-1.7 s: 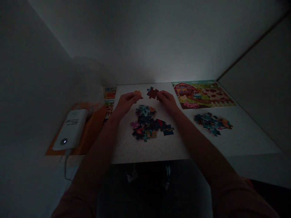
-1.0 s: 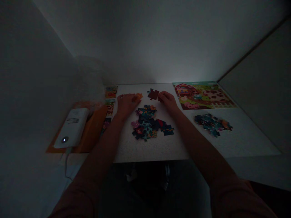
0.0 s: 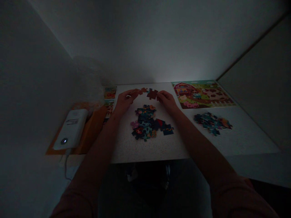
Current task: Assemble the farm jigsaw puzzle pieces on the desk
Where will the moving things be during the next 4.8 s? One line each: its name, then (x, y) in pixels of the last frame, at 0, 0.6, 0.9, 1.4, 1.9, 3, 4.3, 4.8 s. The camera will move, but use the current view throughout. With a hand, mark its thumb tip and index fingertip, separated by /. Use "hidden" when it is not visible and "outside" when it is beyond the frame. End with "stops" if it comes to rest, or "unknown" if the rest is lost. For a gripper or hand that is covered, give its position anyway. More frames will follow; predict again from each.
brown and blue puzzle piece: (152, 94) (152, 94) (152, 95) (152, 95) (151, 95) (150, 94) (216, 105) hidden
orange-brown puzzle piece: (140, 91) (139, 95) (138, 97) (138, 98) (139, 97) (145, 104) hidden hidden
left hand: (138, 94)/(138, 91) (144, 103)/(142, 93) (142, 97)/(138, 92) (140, 94)/(136, 93) (137, 93)/(134, 93) (147, 99)/(145, 97) (141, 91)/(137, 94) (139, 92)/(136, 94)
right hand: (155, 92)/(157, 98) (155, 93)/(157, 98) (154, 94)/(156, 99) (154, 96)/(156, 92) (154, 96)/(154, 94) (153, 96)/(155, 95) (218, 107)/(220, 103) (205, 124)/(209, 113)

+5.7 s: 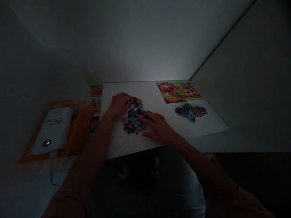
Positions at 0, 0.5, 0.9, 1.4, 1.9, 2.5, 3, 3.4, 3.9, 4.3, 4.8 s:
yellow and teal puzzle piece: (144, 124) (144, 124) (144, 124) (144, 124) (144, 124) (144, 124) (144, 124) (140, 119) (142, 115) (143, 113) (143, 113)
dark puzzle piece with red figure: hidden (128, 125) (128, 125) (128, 125) (128, 125) (128, 125) (128, 125) (125, 119) (120, 117) stops
light blue puzzle piece: hidden hidden hidden hidden hidden hidden hidden (131, 126) (131, 121) (133, 116) (133, 116)
pink puzzle piece: (125, 120) (125, 120) (125, 120) (125, 120) (125, 120) (125, 120) (127, 110) (127, 110) (124, 108) (128, 107) (128, 107)
teal and orange puzzle piece: hidden hidden hidden (118, 91) (115, 91) (110, 91) stops
blue puzzle piece with orange figure: (140, 101) (142, 93) (142, 93) (142, 93) (143, 90) (144, 91) (145, 89) (148, 88) stops
left hand: (132, 101)/(132, 98) (139, 107)/(139, 99) (130, 100)/(128, 95) (128, 99)/(121, 91) (136, 103)/(129, 94) (130, 104)/(117, 92) (130, 112)/(121, 93) (130, 115)/(122, 93) (125, 106)/(116, 93) (128, 102)/(123, 93) (119, 99)/(115, 91)
right hand: (143, 133)/(140, 117) (139, 117)/(142, 102) (147, 132)/(146, 115) (136, 112)/(138, 99) (137, 108)/(136, 97) (137, 111)/(137, 97) (135, 114)/(134, 98) (138, 120)/(134, 99) (132, 122)/(128, 103) (139, 105)/(139, 93) (142, 104)/(143, 96)

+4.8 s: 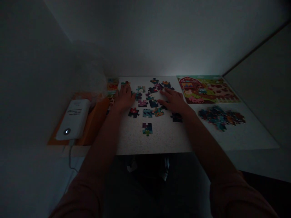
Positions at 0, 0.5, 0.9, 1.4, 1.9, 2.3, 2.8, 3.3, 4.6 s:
purple and green puzzle piece: (147, 128) (147, 128) (147, 128) (147, 128) (147, 128) (147, 128) (148, 128) (151, 120) (157, 122)
light blue puzzle piece: (147, 113) (147, 113) (147, 113) (147, 113) (147, 111) (146, 109) (146, 106) stops
navy puzzle piece: (177, 117) (177, 117) (177, 117) (177, 117) (177, 117) (177, 117) (177, 117) (177, 117) (170, 111)
left hand: (134, 94)/(131, 85) (134, 98)/(128, 90) (139, 99)/(134, 91) (150, 102)/(146, 92) (149, 108)/(144, 91) (153, 109)/(146, 92) (149, 123)/(147, 93) (150, 118)/(148, 94) (157, 122)/(156, 94)
right hand: (158, 101)/(160, 92) (157, 102)/(162, 89) (157, 102)/(161, 88) (161, 102)/(165, 90) (163, 102)/(167, 89) (161, 95)/(165, 86) (162, 93)/(166, 83) (170, 113)/(169, 91) (162, 99)/(161, 93)

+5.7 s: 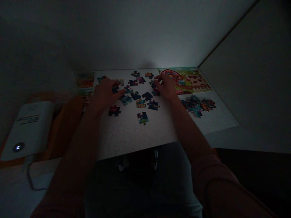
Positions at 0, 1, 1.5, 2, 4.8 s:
left hand: (123, 91)/(121, 85) (119, 93)/(110, 86) (115, 91)/(108, 85) (85, 61)/(103, 79) (111, 85)/(109, 80)

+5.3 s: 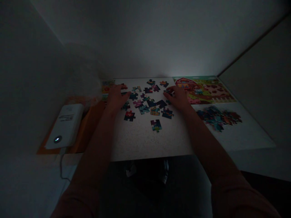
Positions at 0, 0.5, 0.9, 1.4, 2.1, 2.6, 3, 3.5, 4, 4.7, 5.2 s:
yellow and teal puzzle piece: (155, 111) (155, 111) (155, 111) (155, 111) (155, 111) (157, 126) (156, 132) (158, 134) stops
left hand: (129, 93)/(127, 89) (130, 94)/(127, 90) (130, 93)/(127, 90) (131, 93)/(127, 90) (133, 88)/(126, 78) (150, 124)/(150, 120) (153, 140)/(153, 133) (154, 141)/(156, 136) (155, 143)/(157, 133) (158, 147)/(159, 135) (158, 147)/(159, 136)
right hand: (165, 93)/(166, 90) (164, 93)/(166, 91) (164, 93)/(166, 91) (164, 93)/(165, 92) (157, 114)/(156, 108) (158, 131)/(156, 125) (162, 138)/(161, 125) (160, 138)/(161, 129) stops

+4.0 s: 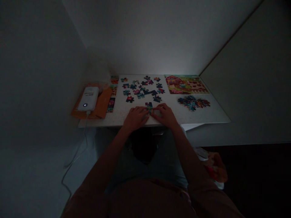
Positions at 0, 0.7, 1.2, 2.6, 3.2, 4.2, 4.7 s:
purple and green puzzle piece: (149, 106) (149, 105) (149, 106) (149, 106) (150, 105) (155, 106) (155, 105)
yellow and teal puzzle piece: (151, 112) (150, 112) (150, 112) (149, 112) hidden (157, 112) (156, 112)
left hand: (147, 117)/(149, 112) (149, 119)/(150, 112) (149, 119)/(150, 113) (149, 117)/(149, 109) (149, 118)/(150, 110) (148, 114)/(143, 105) (136, 106)/(129, 98)
right hand: (151, 114)/(153, 109) (151, 114)/(152, 110) (150, 115)/(152, 110) (150, 114)/(150, 108) (150, 114)/(149, 107) (159, 106)/(158, 101) (159, 105)/(156, 102)

